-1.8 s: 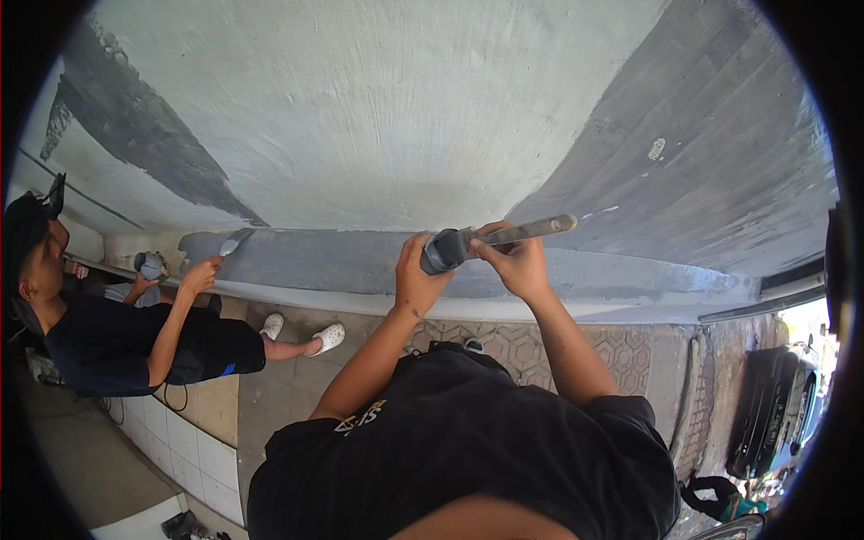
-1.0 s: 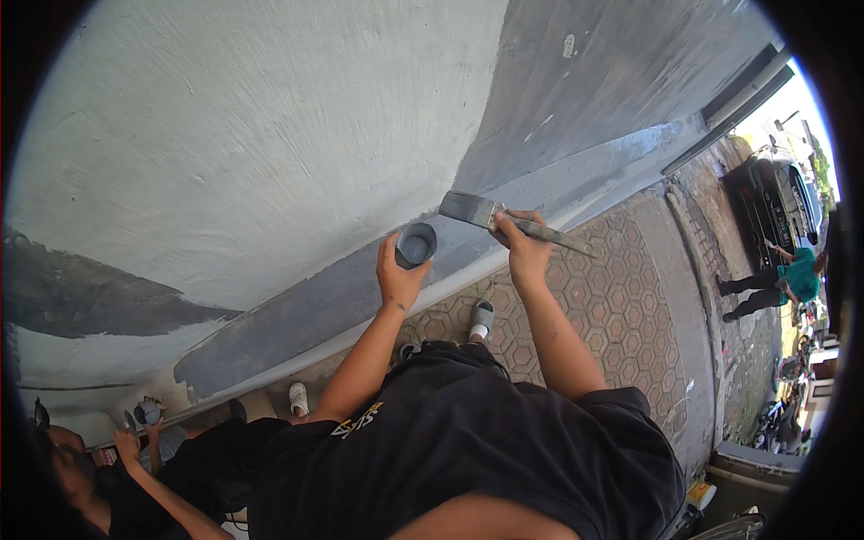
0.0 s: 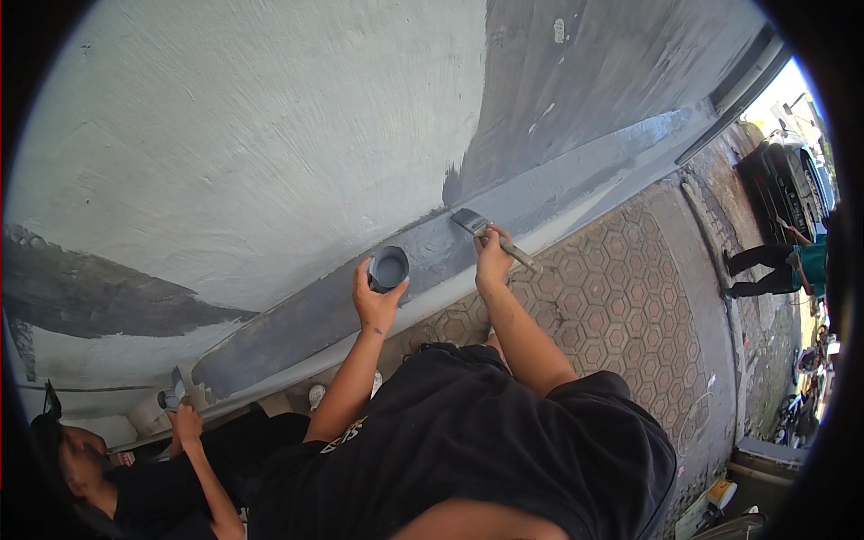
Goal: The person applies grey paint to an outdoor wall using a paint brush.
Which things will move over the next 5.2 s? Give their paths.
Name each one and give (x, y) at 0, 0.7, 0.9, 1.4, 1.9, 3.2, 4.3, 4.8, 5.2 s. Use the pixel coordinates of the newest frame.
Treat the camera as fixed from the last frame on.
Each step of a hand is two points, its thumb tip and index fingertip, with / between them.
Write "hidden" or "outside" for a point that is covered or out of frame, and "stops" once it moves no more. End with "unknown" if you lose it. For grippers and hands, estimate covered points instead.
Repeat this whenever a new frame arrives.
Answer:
wooden-handled paint brush: (494, 236) (506, 219) (503, 194) (510, 187) (554, 112) (518, 208) (580, 55) outside hidden
small cup of grey paint: (389, 269) (385, 267) (389, 265) (397, 264) (394, 259) (393, 265) (407, 264) (405, 244) (413, 239)
left hand: (405, 279)/(373, 259) (403, 279)/(370, 257) (407, 277)/(375, 254) (414, 277)/(382, 253) (410, 271)/(379, 248) (408, 278)/(377, 257) (423, 277)/(391, 257) (427, 253)/(391, 237) (436, 247)/(398, 234)
right hand: (490, 229)/(490, 224) (508, 212)/(505, 207) (497, 184)/(494, 179) (518, 188)/(517, 181) (564, 111)/(559, 102) (520, 191)/(518, 186) (580, 50)/(570, 40) outside unknown

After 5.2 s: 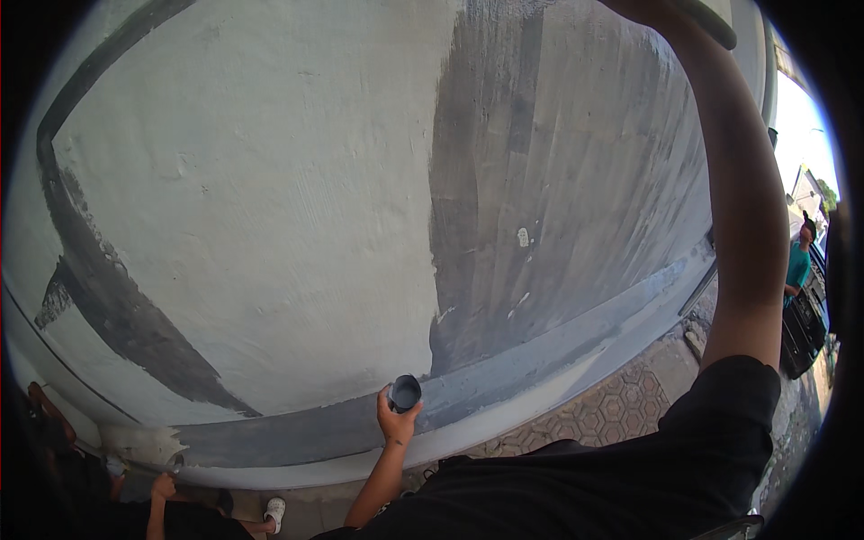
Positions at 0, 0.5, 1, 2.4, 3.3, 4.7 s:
wooden-handled paint brush: (695, 13) (518, 188) (523, 64) (450, 373) (479, 406) (455, 409)
small cup of grey paint: (404, 393) (407, 391) (410, 389) (398, 388) (390, 401) (371, 410)
left hand: (422, 403)/(393, 387) (424, 398)/(394, 384) (427, 398)/(396, 384) (416, 396)/(382, 376) (403, 414)/(382, 393) (384, 425)/(363, 400)
right hand: outside (507, 182)/(488, 193) (506, 56)/(500, 59) (458, 385)/(448, 387) (482, 397)/(477, 396) (459, 406)/(458, 401)

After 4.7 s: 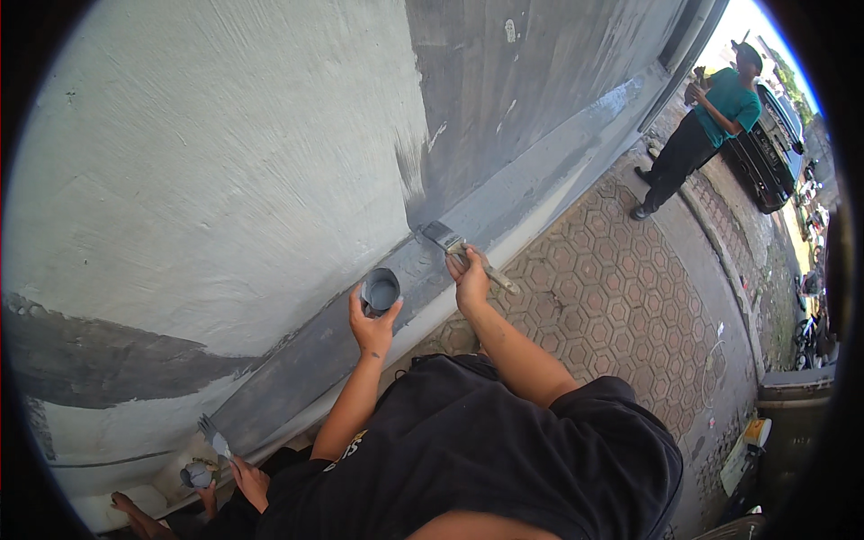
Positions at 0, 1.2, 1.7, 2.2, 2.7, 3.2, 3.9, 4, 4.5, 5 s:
wooden-handled paint brush: (467, 254) (463, 206) (451, 205) (462, 241) (498, 135) (471, 242) (487, 120) (482, 116) (470, 251) (535, 2)
small cup of grey paint: (379, 290) (368, 292) (371, 292) (382, 290) (389, 286) (384, 295) (384, 288) (387, 290) (377, 312) (375, 315)
left hand: (401, 301)/(366, 283) (390, 301)/(357, 282) (391, 302)/(358, 284) (399, 302)/(366, 283) (407, 298)/(374, 277) (403, 305)/(370, 286) (403, 299)/(371, 276) (406, 302)/(375, 280) (396, 321)/(362, 301) (396, 322)/(359, 306)
right hand: (471, 248)/(466, 243) (459, 195)/(449, 190) (460, 203)/(447, 193) (463, 235)/(455, 229) (500, 129)/(477, 119) (471, 235)/(466, 228) (498, 119)/(480, 101) (497, 114)/(478, 96) (468, 240)/(460, 234) outside

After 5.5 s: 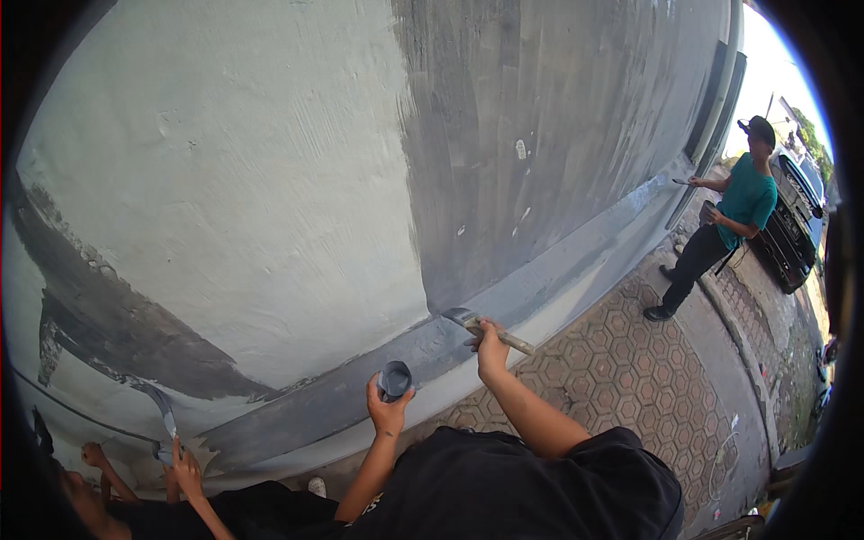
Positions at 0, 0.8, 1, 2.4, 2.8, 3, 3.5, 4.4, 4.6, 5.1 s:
wooden-handled paint brush: (486, 329) (484, 85) (495, 275) outside outside outside outside (466, 330) (474, 323) (486, 321)
small cup of grey paint: (394, 379) (393, 353) (392, 351) (397, 350) (384, 357) (384, 357) (389, 359) (443, 339) (446, 340) (381, 354)
left hand: (411, 388)/(381, 373) (411, 365)/(383, 345) (408, 362)/(382, 341) (411, 365)/(389, 338) (399, 371)/(375, 348) (399, 371)/(375, 347) (403, 373)/(379, 348) (456, 353)/(436, 320) (458, 355)/(434, 325) (400, 365)/(370, 348)
right hand: (484, 316)/(479, 313) (497, 88)/(479, 76) (498, 272)/(489, 265) outside unknown

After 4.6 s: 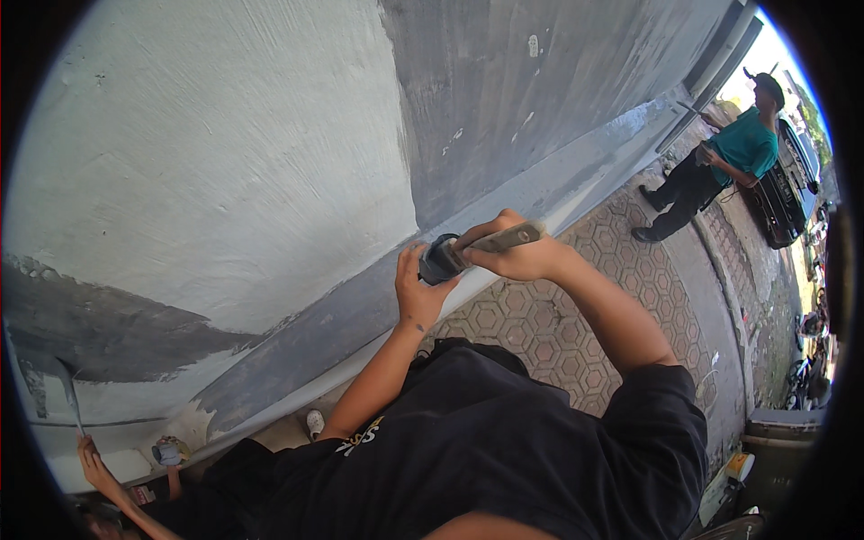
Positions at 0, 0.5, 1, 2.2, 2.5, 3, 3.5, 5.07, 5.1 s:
wooden-handled paint brush: (479, 244) (484, 238) (459, 236) (485, 191) (452, 244) (446, 256) (459, 250) (454, 282) (457, 282)
small cup of grey paint: (440, 261) (367, 280) (347, 302) (356, 302) (355, 304) (341, 312) (335, 324) stops
left hand: (454, 276)/(427, 244) (389, 291)/(354, 274) (366, 310)/(335, 292) (371, 316)/(344, 292) (370, 319)/(344, 291) (356, 327)/(332, 300) (352, 337)/(324, 313) stops
right hand: (471, 259)/(462, 256) (483, 233)/(472, 230) (457, 230)/(449, 224) (504, 204)/(490, 183) (458, 249)/(453, 238) (450, 266)/(440, 250) (454, 252)/(452, 245) (456, 279)/(456, 270) (457, 280)/(458, 272)

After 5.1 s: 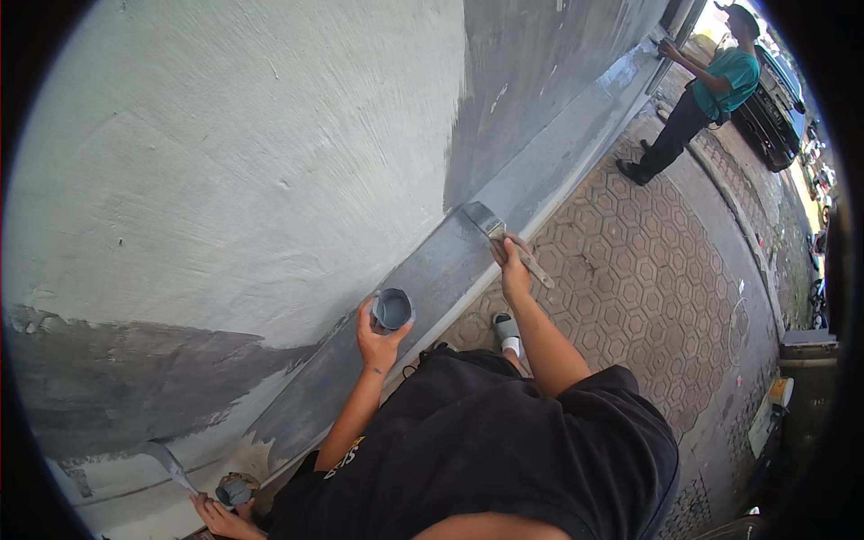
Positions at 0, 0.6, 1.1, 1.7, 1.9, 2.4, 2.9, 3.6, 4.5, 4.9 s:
wooden-handled paint brush: (506, 240) (499, 232) (422, 317) (412, 322) (403, 369) (485, 243) (366, 372) (363, 381) (431, 305) (480, 241)
small cup of grey paint: (391, 310) (378, 324) (374, 333) (356, 352) (355, 353) (329, 362) (311, 391) (303, 411) (323, 361) (345, 328)
left hand: (410, 322)/(378, 298) (398, 337)/(361, 314) (396, 347)/(350, 323) (380, 360)/(331, 343) (378, 363)/(328, 345) (354, 370)/(304, 358) (334, 394)/(285, 393) (322, 410)/(278, 415) (346, 366)/(296, 358) (366, 333)/(314, 321)
right hand: (507, 239)/(504, 231) (491, 237)/(489, 228) (429, 332)/(417, 328) (416, 333)/(406, 330) (405, 374)/(396, 376) (479, 258)/(475, 254) (373, 381)/(366, 382) (370, 383)/(363, 385) (436, 309)/(427, 306) (480, 240)/(475, 236)

